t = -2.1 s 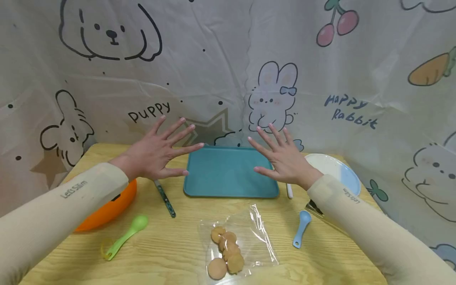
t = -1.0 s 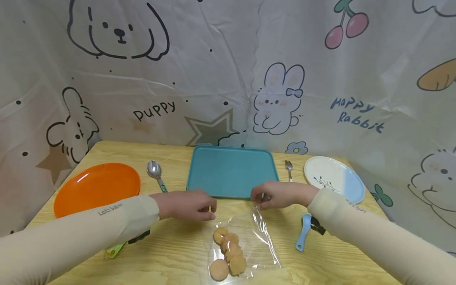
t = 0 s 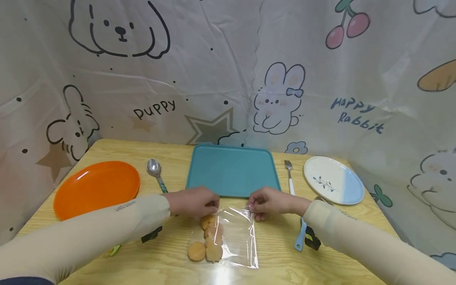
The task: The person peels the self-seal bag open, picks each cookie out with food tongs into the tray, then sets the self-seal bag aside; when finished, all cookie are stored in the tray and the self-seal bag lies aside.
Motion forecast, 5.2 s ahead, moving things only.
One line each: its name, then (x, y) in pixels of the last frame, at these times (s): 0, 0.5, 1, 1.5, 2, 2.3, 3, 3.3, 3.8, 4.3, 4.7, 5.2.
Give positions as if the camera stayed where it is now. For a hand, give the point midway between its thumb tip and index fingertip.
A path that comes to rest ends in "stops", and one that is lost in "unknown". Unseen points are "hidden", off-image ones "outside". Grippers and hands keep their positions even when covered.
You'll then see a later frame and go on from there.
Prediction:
left hand: (215, 208) (227, 209) stops

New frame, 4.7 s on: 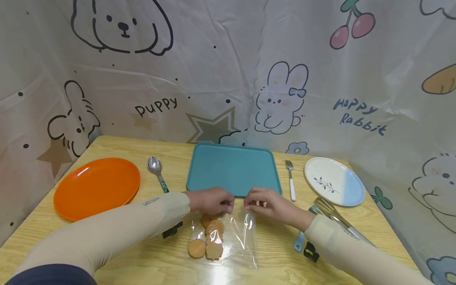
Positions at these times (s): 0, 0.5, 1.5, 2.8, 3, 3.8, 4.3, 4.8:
right hand: (245, 207) (246, 207) (258, 203) (259, 211) (259, 212) (257, 220) (255, 223) (264, 231)

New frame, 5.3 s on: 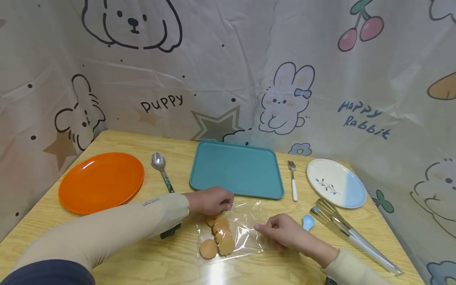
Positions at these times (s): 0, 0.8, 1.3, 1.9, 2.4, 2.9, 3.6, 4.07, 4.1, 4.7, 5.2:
ridged golden cookie: (226, 246) (227, 247) (225, 249) (225, 249) (225, 249) (225, 249) (227, 236) stops
flower-shaped golden cookie: (224, 235) (225, 236) (223, 237) (224, 238) (224, 238) (225, 238) (227, 226) stops
round golden cookie: (222, 225) (223, 225) (223, 227) (222, 227) (223, 228) (224, 224) (227, 218) stops
left hand: (229, 206) (230, 207) (231, 208) (231, 206) (233, 210) (228, 223) (227, 213) stops
right hand: (261, 229) (267, 241) (274, 252) (263, 222) (258, 217) (259, 216) (261, 212) (287, 203) (292, 203) (345, 229) (354, 234)

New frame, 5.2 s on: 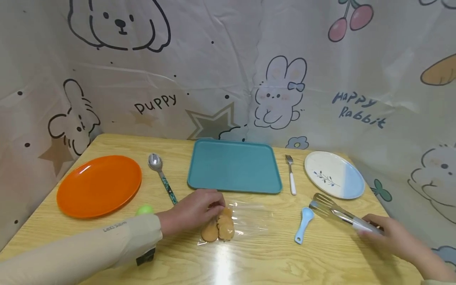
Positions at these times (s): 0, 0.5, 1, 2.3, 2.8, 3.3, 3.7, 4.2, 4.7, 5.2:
metal food tongs: (354, 221) (327, 220) (298, 223) (266, 227) (300, 223) (308, 187) (261, 160) (240, 152) (246, 155) (302, 186)
ridged golden cookie: (226, 232) (226, 232) (226, 232) (221, 231) (255, 214) (268, 170) (228, 150) (211, 148) stops
right hand: (353, 225) (332, 223) (304, 228) (275, 230) (310, 228) (314, 196) (266, 167) (248, 159) (254, 162) (309, 191)

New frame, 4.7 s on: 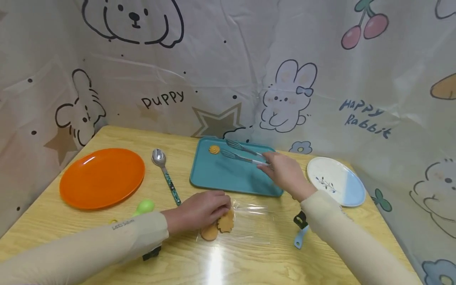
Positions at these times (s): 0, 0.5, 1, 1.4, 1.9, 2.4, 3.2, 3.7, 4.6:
metal food tongs: (252, 157) (307, 190) (310, 225) (288, 222) (271, 223) (264, 226) (295, 225) (313, 191) (267, 156)
flower-shaped golden cookie: (225, 225) (225, 225) (225, 225) (225, 225) (225, 225) (221, 228) (251, 220) (275, 177) (242, 148)
right hand: (259, 163) (313, 196) (319, 228) (297, 227) (278, 225) (274, 229) (307, 231) (321, 202) (270, 163)

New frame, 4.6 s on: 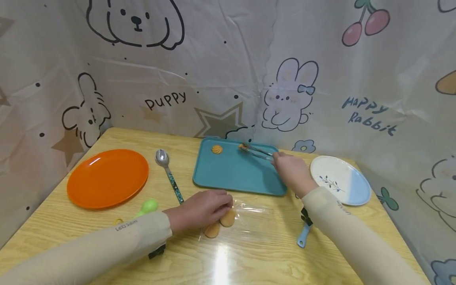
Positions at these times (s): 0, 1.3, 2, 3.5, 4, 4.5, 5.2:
metal food tongs: (269, 155) (319, 208) (297, 226) (286, 226) (322, 223) (313, 183) (288, 161)
round golden cookie: (227, 219) (227, 219) (227, 219) (244, 221) (279, 210) (280, 167) (265, 150)
right hand: (272, 162) (327, 215) (310, 232) (297, 231) (332, 230) (318, 193) (295, 169)

